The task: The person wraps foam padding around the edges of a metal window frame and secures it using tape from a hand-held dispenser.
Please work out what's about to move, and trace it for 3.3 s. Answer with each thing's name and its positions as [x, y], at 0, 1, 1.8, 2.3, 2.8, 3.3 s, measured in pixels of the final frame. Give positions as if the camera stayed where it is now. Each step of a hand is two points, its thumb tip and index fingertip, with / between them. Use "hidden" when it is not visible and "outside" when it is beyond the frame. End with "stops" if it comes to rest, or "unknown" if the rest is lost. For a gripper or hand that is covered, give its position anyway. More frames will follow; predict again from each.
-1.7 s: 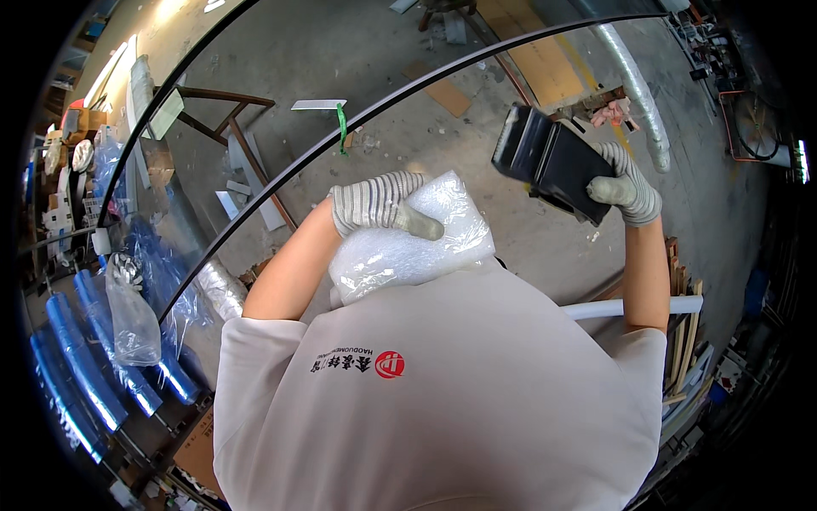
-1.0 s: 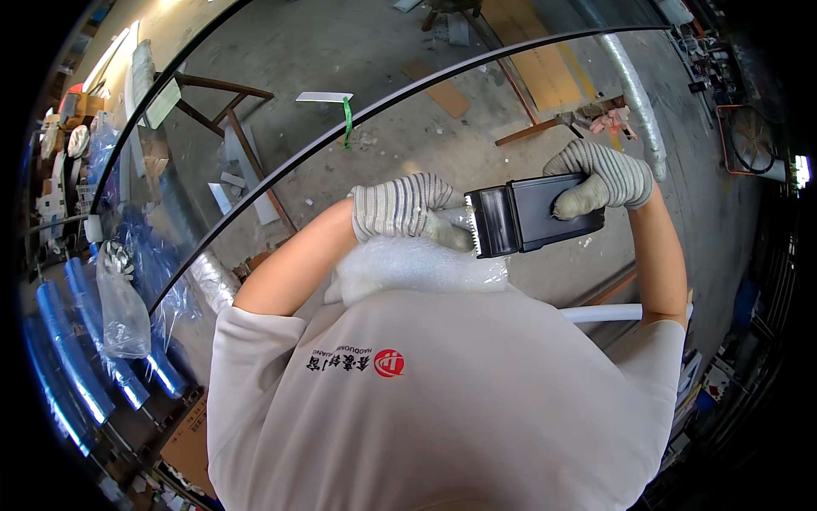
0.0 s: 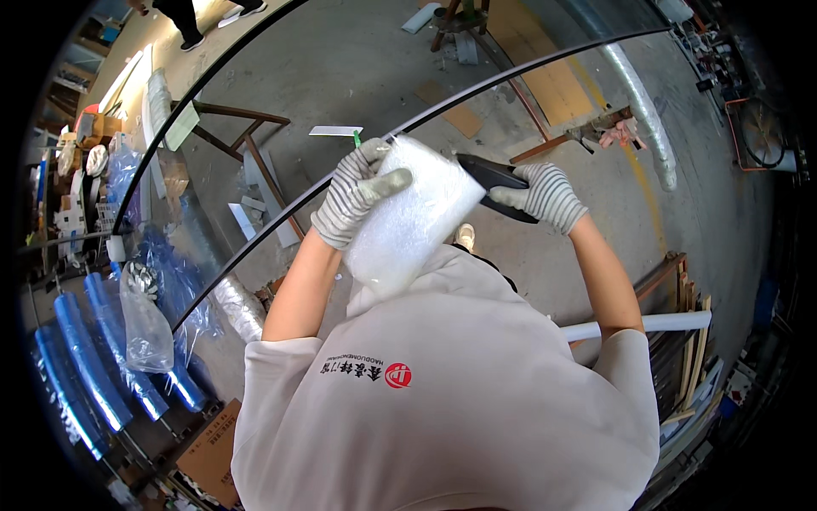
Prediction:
white foam-wrapped packet: [411, 215] [389, 208] [347, 217] [346, 225] [360, 213] [361, 216]
black tape dispenser with yellow roll: [495, 185] [409, 84] [409, 84] [405, 78] [418, 221] [483, 187]
left hand: [412, 177]/[406, 160] [369, 192]/[363, 177] [338, 229]/[362, 198] [305, 221]/[354, 199] [367, 213]/[358, 192] [351, 225]/[368, 194]
right hand: [496, 197]/[516, 189] [408, 169]/[398, 158] [405, 225]/[417, 227] [423, 96]/[439, 73] [443, 228]/[465, 201] [504, 195]/[512, 177]

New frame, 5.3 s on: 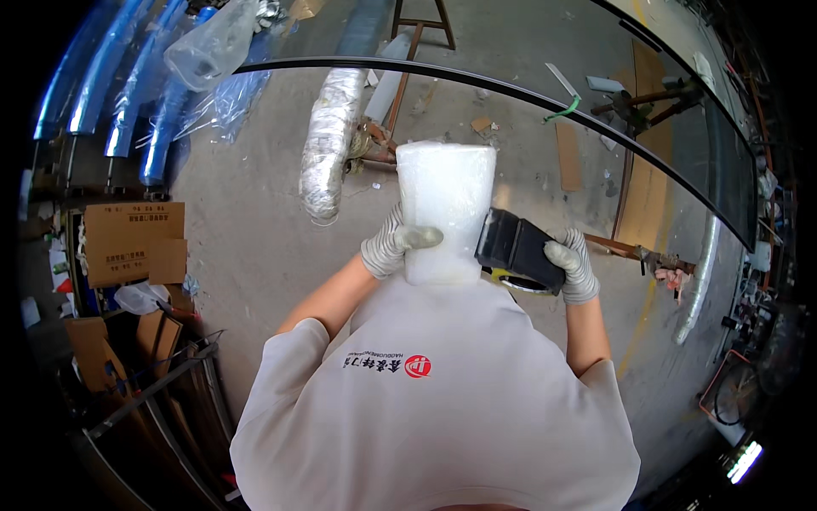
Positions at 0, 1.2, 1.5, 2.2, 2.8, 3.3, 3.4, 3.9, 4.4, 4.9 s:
white foam-wrapped packet: [446, 211] [364, 173] [371, 184] [258, 247] [203, 268] [204, 249] [203, 243] [265, 150] [675, 113] [675, 113]
black tape dispenser with yellow roll: [521, 252] [444, 111] [413, 79] [287, 156] [349, 200] [347, 171] stops
left hand: [436, 236]/[455, 192] [362, 202]/[363, 175] [389, 198]/[380, 172] [260, 264]/[277, 241] [216, 283]/[226, 277] [219, 264]/[227, 258] [219, 258]/[227, 253] [232, 173]/[259, 167] [237, 156]/[247, 156] [222, 188]/[230, 186]
right hand: [546, 244]/[536, 253] [471, 90]/[457, 107] [472, 47]/[426, 64] [299, 127]/[294, 133] [345, 191]/[349, 198] [328, 192]/[344, 191] [303, 177]/[319, 185] [276, 180]/[283, 170] [588, 108]/[597, 120] [294, 89]/[304, 39]

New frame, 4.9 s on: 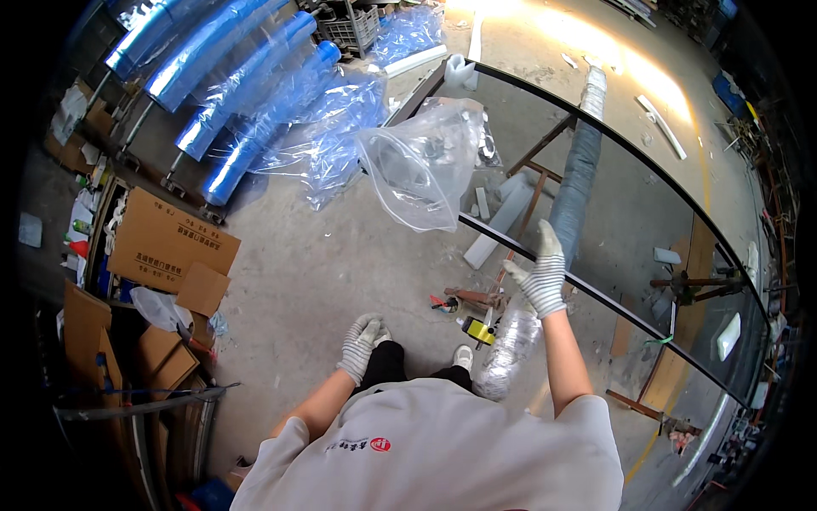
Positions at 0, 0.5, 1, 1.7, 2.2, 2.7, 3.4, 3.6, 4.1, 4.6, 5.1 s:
clear plastic bag of parts: [426, 164] [433, 65] [235, 186] [171, 330] [88, 343] hidden hidden hidden hidden hidden hidden
small white foam corner piece: [461, 73] [461, 73] [461, 73] [461, 73] [461, 73] [461, 73] [461, 73] [461, 73] [478, 66] [480, 57] [439, 60]
left hand: [375, 320]/[381, 317] [291, 281]/[298, 276] [303, 225]/[268, 195] [162, 329]/[162, 333] [132, 323]/[131, 334] [235, 241]/[238, 246] [279, 158]/[277, 162] [321, 99]/[320, 104] [363, 82]/[365, 85] [406, 73]/[408, 77] [440, 61]/[450, 75]
right hand: [508, 266]/[544, 223] [498, 43]/[496, 43] [252, 164]/[251, 164] [183, 272]/[186, 268] [208, 264]/[216, 256] [291, 229]/[305, 232] [433, 140]/[460, 149] [438, 125]/[465, 137] [478, 83]/[505, 100] [478, 68]/[497, 87] [441, 57]/[444, 75]

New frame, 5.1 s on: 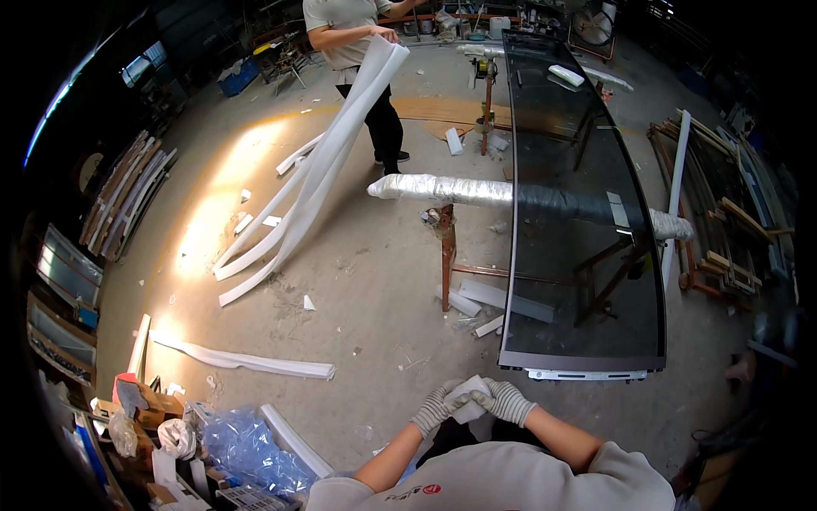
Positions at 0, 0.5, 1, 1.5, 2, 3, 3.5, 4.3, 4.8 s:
small white foam corner piece: [468, 399] [454, 389] [476, 430] [476, 430] [476, 430] hidden hidden hidden hidden
black metal window frame with glass: [572, 172] [575, 171] [567, 172] [570, 175] [545, 172] [528, 188] stops
green-handled metal blade tool: [620, 220] [620, 220] [620, 220] [620, 220] [620, 220] [620, 220] [620, 220] [651, 131] [679, 284]
left hand: [470, 397]/[464, 383] [449, 373]/[424, 358] [582, 335]/[569, 315] [637, 309]/[627, 289] [640, 316]/[627, 299] [577, 267]/[563, 263] [629, 284]/[615, 287] [579, 358]/[562, 369] [679, 238]/[677, 238]
right hand: [472, 396]/[478, 386] [607, 358]/[606, 355] [634, 363]/[635, 358] [649, 367]/[647, 357] [692, 313]/[691, 306] [685, 242]/[682, 238] [645, 174]/[639, 168] [630, 124]/[625, 128] [706, 261]/[695, 267]

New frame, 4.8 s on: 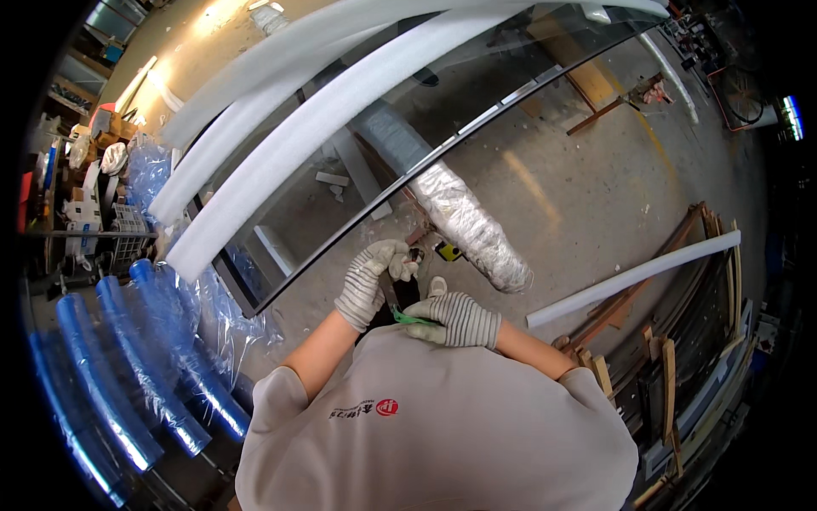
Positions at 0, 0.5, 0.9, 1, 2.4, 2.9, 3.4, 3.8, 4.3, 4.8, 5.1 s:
green-handled metal blade tool: [396, 308] [414, 326] [447, 250] [452, 251] hidden [446, 254] stops
long white foam strip: [332, 23] [332, 23] [332, 23] [332, 23] outside outside [383, 37] [494, 132] [448, 186] [433, 178] [421, 192]
left hand: [387, 247]/[405, 249] [396, 290]/[397, 272] [313, 303]/[316, 285] [293, 303]/[293, 286] [206, 151]/[189, 124] [209, 135]/[203, 111] [212, 166]/[219, 167] [325, 267]/[328, 258] [332, 356]/[311, 304] [259, 291]/[250, 286] [240, 295]/[272, 291]
right hand: [413, 335]/[409, 319] [412, 331]/[409, 336] [457, 232]/[453, 235] [458, 228]/[456, 229] [351, 177]/[362, 181] [355, 175]/[367, 179] [370, 167]/[382, 168] [350, 271]/[341, 247] [357, 318]/[349, 290] [316, 274]/[337, 255] [315, 295]/[328, 273]

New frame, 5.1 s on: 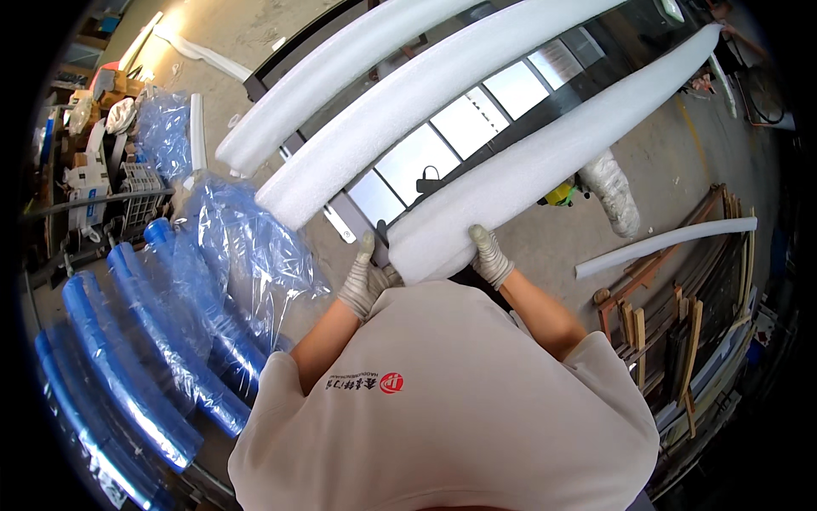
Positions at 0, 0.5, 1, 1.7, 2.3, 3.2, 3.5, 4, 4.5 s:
long white foam strip: [581, 138] [609, 112] [597, 124] [560, 150] [579, 124] [594, 98] [579, 107] [557, 117] [546, 129]
left hand: [367, 240]/[392, 235] [353, 246]/[380, 243] [368, 260]/[374, 259] [363, 251]/[349, 256] [364, 229]/[360, 235] [364, 229]/[377, 233] [349, 242]/[376, 243] [355, 238]/[391, 234] [395, 256]/[386, 260]
right hand: [470, 234]/[456, 213] [431, 245]/[414, 227] [409, 255]/[397, 229] [411, 254]/[407, 239] [597, 182]/[562, 147] [552, 120]/[555, 131] [528, 148]/[522, 156] [553, 134]/[547, 139] [505, 166]/[526, 168]

